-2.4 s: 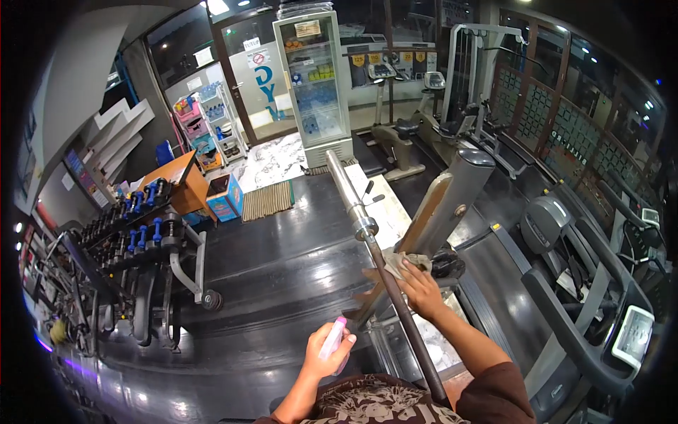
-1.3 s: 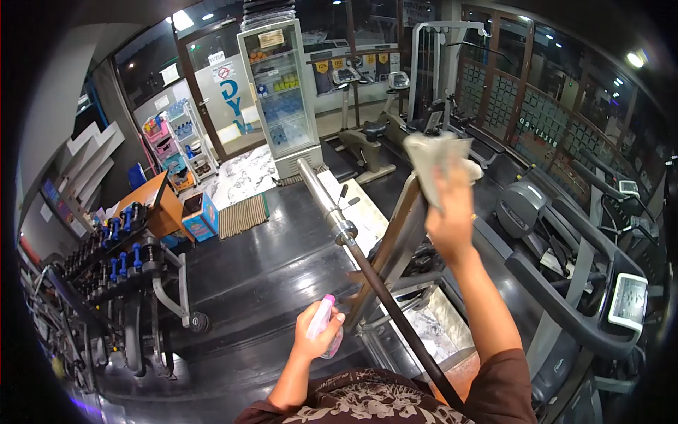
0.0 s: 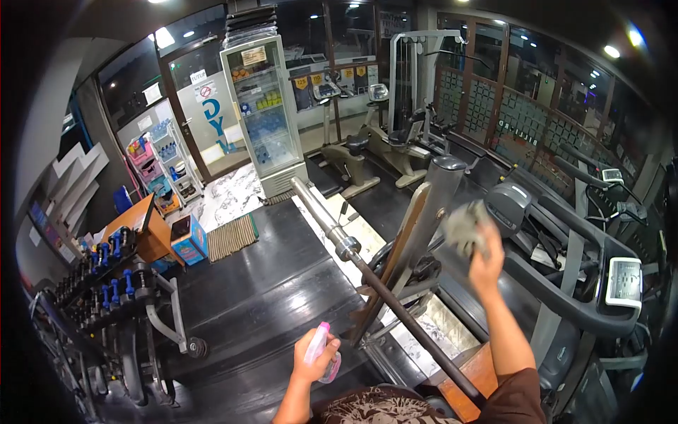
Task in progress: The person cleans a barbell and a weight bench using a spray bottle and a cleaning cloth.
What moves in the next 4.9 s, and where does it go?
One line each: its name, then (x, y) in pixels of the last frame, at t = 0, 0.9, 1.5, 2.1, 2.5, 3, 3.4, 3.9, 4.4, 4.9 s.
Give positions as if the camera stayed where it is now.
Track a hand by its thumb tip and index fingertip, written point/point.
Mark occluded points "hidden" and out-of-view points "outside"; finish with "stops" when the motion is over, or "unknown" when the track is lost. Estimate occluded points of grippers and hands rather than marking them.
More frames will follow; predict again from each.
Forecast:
clear spray bottle with pink nozzle: (323, 353) (400, 328) (400, 328) (400, 327) (397, 326) (395, 323) (394, 324) (393, 323) (394, 324) (399, 326)
beige cleaning cloth: (465, 228) (415, 286) (428, 255) (441, 245) (430, 276) (450, 199) (461, 212) (421, 232) (442, 171) (482, 220)
left hand: (337, 342)/(331, 339) (415, 320)/(416, 309) (412, 321)/(407, 320) (414, 322)/(409, 320) (412, 321)/(408, 319) (411, 317)/(406, 316) (409, 317)/(408, 313) (410, 318)/(405, 316) (411, 319)/(412, 307) (415, 330)/(417, 310)
right hand: (477, 242)/(479, 221) (421, 303)/(410, 292) (419, 274)/(412, 262) (420, 264)/(423, 244) (444, 266)/(442, 259) (441, 225)/(433, 213) (462, 231)/(471, 204) (427, 260)/(416, 241) (446, 208)/(446, 175) (491, 233)/(495, 212)

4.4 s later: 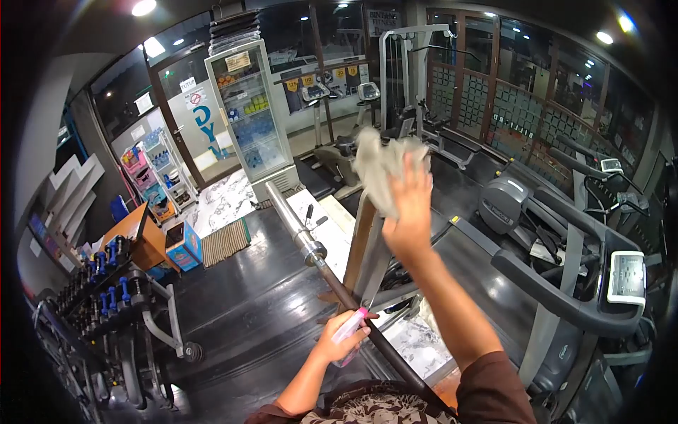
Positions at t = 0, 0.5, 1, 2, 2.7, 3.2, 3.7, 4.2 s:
clear spray bottle with pink nozzle: (349, 335) (353, 337) (359, 335) (357, 336) (355, 339) (330, 353) (326, 353) (285, 372)
beige cleaning cloth: (386, 167) (440, 222) (397, 245) (374, 272) (388, 296) (385, 278) (386, 273) (318, 284)
left hand: (367, 330)/(369, 317) (371, 342)/(374, 321) (381, 337)/(378, 317) (382, 337)/(376, 317) (380, 340)/(374, 321) (344, 346)/(338, 348) (338, 349)/(333, 351) (299, 368)/(293, 368)
right hand: (396, 210)/(388, 172) (452, 237)/(455, 212) (404, 270)/(398, 248) (370, 297)/(362, 284) (381, 317)/(371, 308) (381, 299)/(373, 280) (406, 285)/(393, 264) (324, 315)/(315, 290)

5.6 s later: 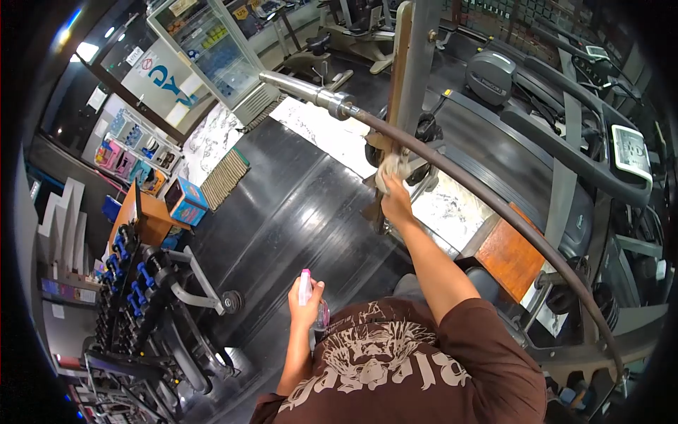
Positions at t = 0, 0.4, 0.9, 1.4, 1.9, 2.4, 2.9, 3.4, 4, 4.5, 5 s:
clear spray bottle with pink nozzle: (311, 299) (306, 307) (302, 305) (301, 300) (296, 303) (336, 280) (344, 276) (288, 345) (269, 316) (268, 313) (273, 330)
beige cleaning cloth: (392, 171) (376, 158) (396, 163) (396, 189) (384, 212) (397, 249) (421, 257) (369, 219) (376, 221) (402, 213) (386, 210)
left hand: (321, 284)/(315, 284) (315, 290)/(309, 291) (310, 290)/(304, 290) (310, 284)/(304, 285) (304, 287)/(298, 286) (351, 276)/(344, 276) (362, 261)/(354, 264) (289, 324)/(286, 327) (273, 298)/(268, 299) (267, 293)/(263, 293) (269, 310)/(264, 310)
right hand: (391, 190)/(384, 168) (369, 162)/(380, 143) (385, 168)/(394, 146) (397, 191)/(400, 167) (389, 214)/(389, 195) (409, 252)/(400, 237) (427, 247)/(424, 238) (372, 209)/(370, 204) (384, 211)/(379, 208) (414, 206)/(408, 201) (398, 188)/(392, 187)

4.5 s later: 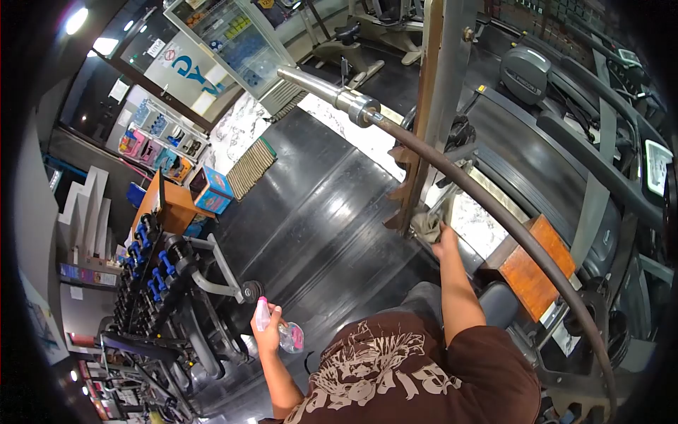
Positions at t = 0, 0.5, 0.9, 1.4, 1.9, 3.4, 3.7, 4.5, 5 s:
clear spray bottle with pink nozzle: (278, 328) (282, 343) (300, 329) (302, 351) (303, 336) (313, 309) (324, 303) (277, 304) (281, 304)
beige cleaning cloth: (427, 227) (411, 221) (453, 205) (424, 208) (411, 226) (455, 213) (459, 219) (410, 283) (366, 344)
left hand: (278, 308)/(274, 307) (279, 324)/(274, 323) (305, 311)/(299, 309) (304, 336)/(298, 334) (306, 320)/(301, 318) (323, 298)/(318, 295) (338, 296)/(334, 293) (288, 300)/(288, 299) (290, 306)/(288, 304)
right hand: (440, 220)/(434, 214) (425, 198)/(419, 197) (462, 190)/(458, 188) (436, 189)/(430, 185) (421, 199)/(418, 197) (470, 206)/(459, 199) (472, 207)/(461, 202) (424, 270)/(414, 270) (353, 351)/(365, 339)

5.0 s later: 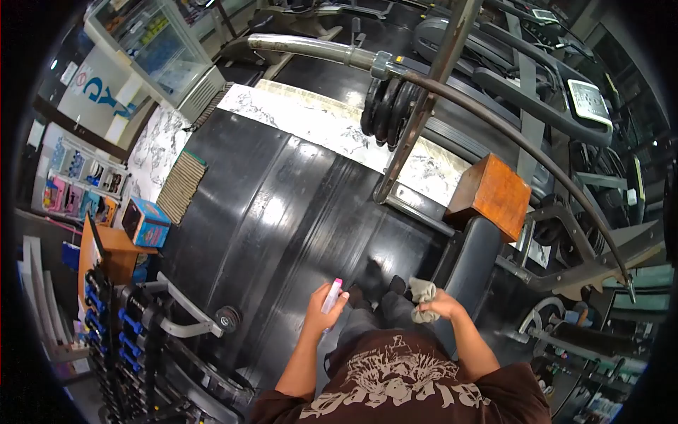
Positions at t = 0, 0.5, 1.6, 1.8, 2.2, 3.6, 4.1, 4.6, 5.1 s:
clear spray bottle with pink nozzle: (332, 298) (369, 269) (390, 238) (380, 261) (384, 242) (403, 190) stops
beige cleaning cloth: (424, 300) (420, 287) (412, 264) (411, 238) (398, 182) (402, 183) (401, 189) (400, 187) (442, 225)
left hand: (346, 295)/(340, 295) (380, 263)/(375, 265) (397, 233)/(393, 231) (382, 257)/(377, 255) (387, 247)/(385, 237) (406, 194)/(401, 186) (405, 193)/(400, 186) (404, 200)/(406, 196) (401, 196)/(406, 190)
right hand: (418, 311)/(418, 297) (417, 287)/(417, 279) (408, 264)/(411, 259) (408, 237)/(415, 233) (391, 196)/(399, 187) (394, 191)/(403, 182) (391, 194)/(396, 190) (391, 194)/(397, 190) (433, 224)/(438, 225)

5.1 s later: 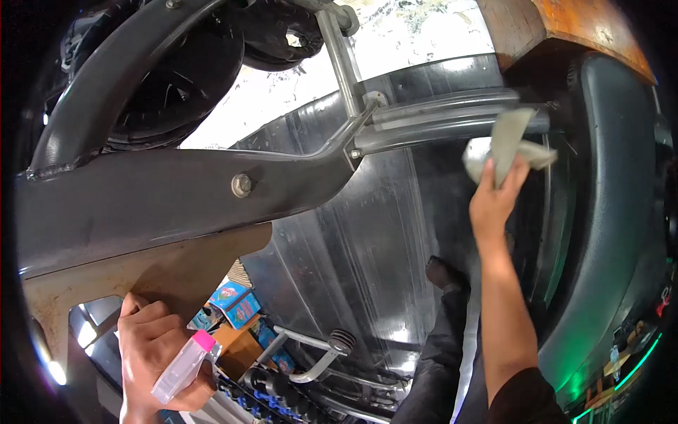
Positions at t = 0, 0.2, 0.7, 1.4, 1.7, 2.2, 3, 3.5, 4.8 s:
clear spray bottle with pink nozzle: (185, 369) (184, 370) (195, 348) (194, 339) (197, 336) (194, 337) (192, 336) (201, 330) (196, 335)
beige cleaning cloth: (513, 146) (501, 89) (374, 123) (396, 122) (433, 92) (493, 95) (512, 93) (395, 118) (400, 105)
left hand: (194, 370)/(177, 360) (190, 367)/(174, 359) (184, 365)/(164, 355) (181, 358)/(162, 345) (182, 356)/(162, 342) (191, 359)/(170, 346) (183, 358)/(163, 344) (190, 350)/(172, 336) (195, 357)/(175, 341)
right hand: (487, 162)/(501, 149) (469, 123)/(477, 103) (382, 159)/(374, 151) (421, 147)/(414, 136) (424, 141)/(418, 122) (499, 120)/(488, 101) (521, 111)/(516, 86) (427, 144)/(412, 138) (402, 140)/(390, 127)

